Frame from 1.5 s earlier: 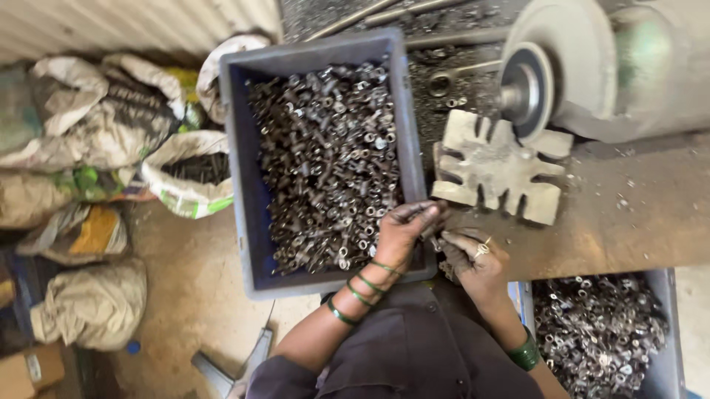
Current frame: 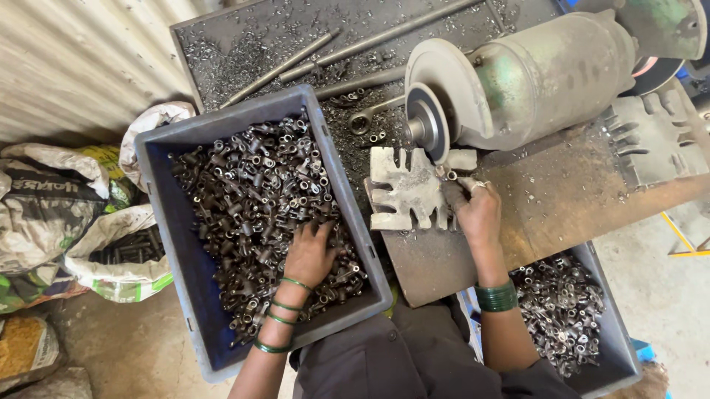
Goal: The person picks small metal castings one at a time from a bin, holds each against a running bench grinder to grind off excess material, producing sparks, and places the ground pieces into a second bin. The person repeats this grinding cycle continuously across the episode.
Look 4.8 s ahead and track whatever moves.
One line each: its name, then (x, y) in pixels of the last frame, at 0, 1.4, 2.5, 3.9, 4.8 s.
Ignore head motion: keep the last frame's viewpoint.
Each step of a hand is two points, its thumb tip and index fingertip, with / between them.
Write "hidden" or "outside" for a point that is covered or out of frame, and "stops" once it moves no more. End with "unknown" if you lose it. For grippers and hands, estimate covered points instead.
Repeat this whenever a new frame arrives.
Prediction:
small metal casting: (447, 174) (441, 179) (567, 247) hidden hidden
small metal casting: hidden hidden hidden (358, 265) (440, 214)
left hand: (337, 250)/(329, 220) (341, 251)/(328, 230) (310, 225)/(311, 216) (328, 260)/(332, 244) (335, 205)/(330, 184)
right hand: (445, 186)/(457, 179) (446, 193)/(453, 187) (567, 252)/(578, 243) (360, 260)/(365, 255) (438, 225)/(442, 211)

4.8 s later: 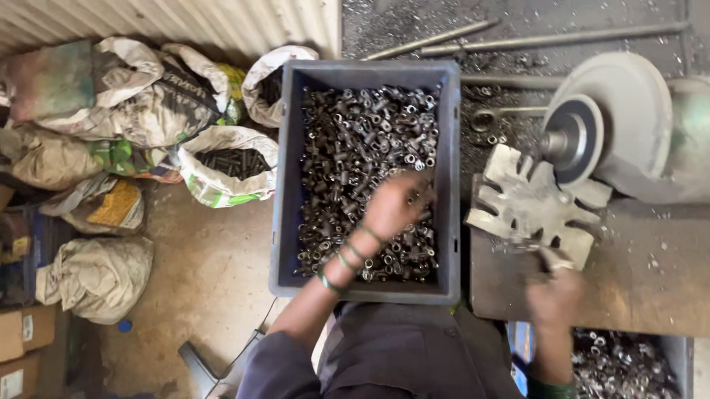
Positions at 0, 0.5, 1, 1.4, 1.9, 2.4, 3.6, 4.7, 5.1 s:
small metal casting: (529, 246) (554, 229) (547, 229) (538, 218) (542, 201) (540, 200) (549, 213) hidden hidden
handful of small metal castings: hidden hidden hidden (320, 105) (318, 131) (401, 212) (426, 248) (425, 252) (422, 254)
left hand: (429, 193)/(434, 172) (362, 104)/(322, 71) (355, 109)/(323, 79) (342, 98)/(333, 86) (283, 108)/(311, 110) (379, 187)/(404, 189) (429, 231)/(445, 213) (430, 238)/(443, 214) (427, 237)/(440, 216)
right hand: (522, 255)/(533, 243) (553, 238)/(568, 236) (546, 242)/(558, 233) (535, 235)/(552, 229) (544, 214)/(557, 212) (538, 213)/(552, 212) (542, 222)/(557, 223) (542, 236)/(562, 219) (515, 234)/(552, 208)

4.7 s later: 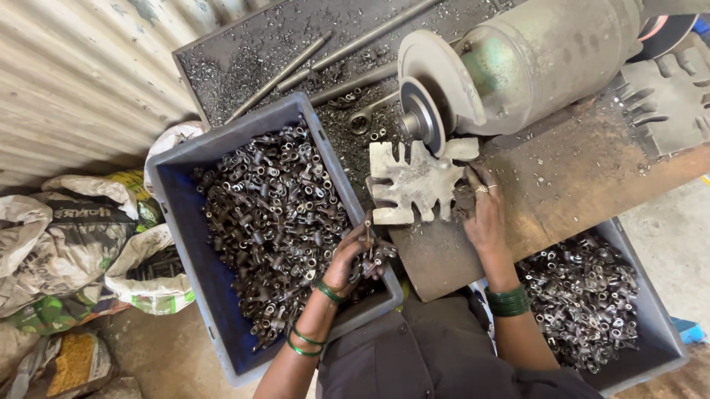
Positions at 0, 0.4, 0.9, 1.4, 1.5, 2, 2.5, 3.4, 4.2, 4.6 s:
handful of small metal castings: (372, 256) (369, 259) (369, 259) (369, 255) (370, 253) (378, 267) (333, 270) (304, 248) (345, 241) (342, 244)
small metal casting: hidden hidden hidden hidden hidden (384, 250) (355, 249) (427, 195) (446, 160) (445, 166)
left hand: (366, 242)/(372, 213) (363, 243)/(370, 216) (364, 244)/(372, 215) (363, 240)/(370, 212) (362, 240)/(368, 212) (387, 268)/(392, 248) (349, 252)/(358, 239) (304, 221)/(314, 216) (339, 230)/(341, 207) (333, 230)/(340, 213)
right hand: (459, 190)/(467, 167) (435, 201)/(454, 163) (452, 200)/(500, 146) (443, 190)/(449, 148) (450, 184)/(463, 137) (408, 268)/(400, 233) (364, 259)/(363, 244) (420, 197)/(422, 182) (455, 171)/(464, 158) (452, 177)/(459, 166)

